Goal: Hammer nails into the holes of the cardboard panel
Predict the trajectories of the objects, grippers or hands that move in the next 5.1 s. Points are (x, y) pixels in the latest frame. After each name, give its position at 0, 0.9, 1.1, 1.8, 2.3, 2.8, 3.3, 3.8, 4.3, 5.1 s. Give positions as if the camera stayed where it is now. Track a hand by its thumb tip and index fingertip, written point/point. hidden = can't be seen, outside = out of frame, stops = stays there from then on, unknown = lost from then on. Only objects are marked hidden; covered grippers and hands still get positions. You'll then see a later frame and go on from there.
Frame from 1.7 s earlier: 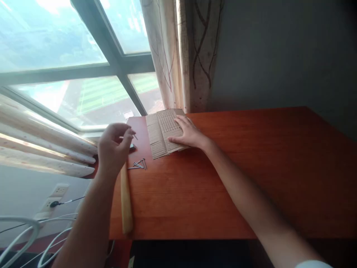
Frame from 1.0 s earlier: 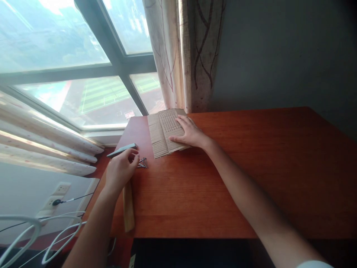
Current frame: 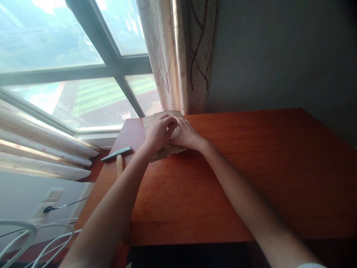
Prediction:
perforated cardboard panel: (165, 136) (165, 136) (165, 136) (164, 135) (152, 131) (148, 129) stops
metal nail: (176, 127) (135, 163) hidden hidden hidden hidden hidden hidden hidden hidden
left hand: (175, 124)/(177, 125) (136, 160)/(135, 159) (134, 160)/(133, 158) (142, 166)/(142, 166) (156, 169)/(158, 169) (192, 183)/(195, 184) (209, 156)/(210, 159) (206, 161)/(209, 161) (204, 159)/(205, 166) (204, 159)/(205, 166)
right hand: (167, 142)/(173, 118) (166, 142)/(172, 119) (166, 142)/(172, 119) (166, 142)/(170, 123) (156, 137)/(155, 121) (186, 125)/(183, 120) (200, 145)/(193, 149) (195, 148)/(191, 152) stops

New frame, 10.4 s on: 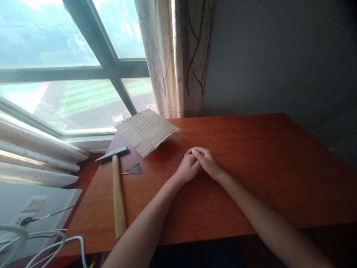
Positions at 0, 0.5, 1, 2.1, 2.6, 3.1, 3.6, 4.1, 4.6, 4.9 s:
wooden-handled hammer: (118, 189) (118, 189) (118, 189) (118, 189) (114, 191) (117, 186) (186, 172) (227, 163) (233, 160) (230, 159)
left hand: (200, 160)/(202, 166) (201, 160)/(201, 166) (201, 159)/(201, 166) (129, 181)/(126, 179) (120, 185)/(116, 179) (125, 176)/(120, 175) (192, 176)/(190, 169) (224, 177)/(221, 170) (206, 181)/(208, 178) (205, 181)/(208, 179)
right hand: (192, 150)/(187, 155) (192, 151)/(187, 155) (193, 149)/(187, 155) (186, 163)/(186, 151) (187, 163)/(186, 151) (187, 163)/(186, 151) (200, 146)/(194, 142) (215, 136)/(215, 139) (220, 137)/(223, 143) (218, 137)/(221, 143)

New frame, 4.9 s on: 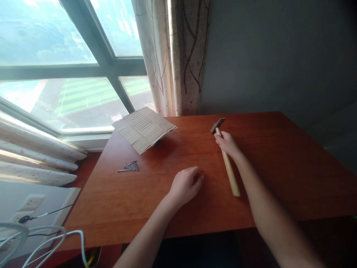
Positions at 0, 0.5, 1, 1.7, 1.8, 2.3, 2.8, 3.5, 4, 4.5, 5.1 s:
perforated cardboard panel: (144, 129) (144, 129) (144, 129) (144, 129) (144, 129) (144, 129) (148, 128) (188, 152) stops
wooden-handled hammer: (226, 156) (220, 153) (219, 148) stops
left hand: (201, 178)/(204, 175) (200, 180)/(203, 181) (201, 180)/(203, 180) (201, 180)/(204, 180) (201, 179)/(204, 178) (152, 128)/(150, 124) (153, 130)/(149, 125) (186, 156)/(191, 147) (139, 154)/(139, 151) (121, 172)/(120, 172) (121, 171)/(121, 171)
right hand: (215, 135)/(217, 141) (212, 132)/(214, 138) (211, 129)/(213, 134) (215, 132)/(214, 136) (216, 132)/(215, 135) (221, 131)/(219, 137) (223, 129)/(222, 136) (208, 136)/(206, 131) (215, 132)/(213, 132) (219, 133)/(217, 134) (221, 133)/(218, 133)

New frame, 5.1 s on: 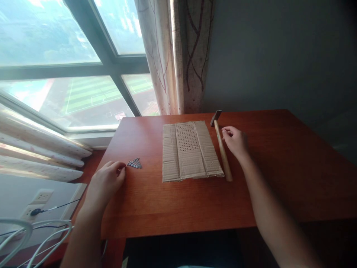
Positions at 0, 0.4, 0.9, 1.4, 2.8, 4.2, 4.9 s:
bunch of metal nails: (134, 164) (134, 164) (134, 164) (134, 164) (135, 163) (139, 158) (139, 161)
left hand: (125, 168)/(125, 168) (125, 168)/(123, 167) (129, 165)/(126, 165) (124, 168)/(123, 167) (129, 163)/(128, 165) (136, 161)/(136, 160) (138, 164)/(139, 163)

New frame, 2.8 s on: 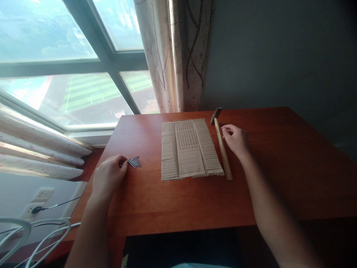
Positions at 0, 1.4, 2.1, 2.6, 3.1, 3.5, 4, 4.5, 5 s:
bunch of metal nails: (134, 162) (138, 156) (137, 160) (137, 157) (141, 154) (140, 155) (140, 157) (142, 155) (143, 154)
left hand: (128, 161)/(127, 163) (135, 159)/(134, 158) (137, 162)/(138, 161) (138, 159)/(138, 157) (144, 154)/(144, 152) (151, 149)/(150, 152) (141, 159)/(139, 156) stops

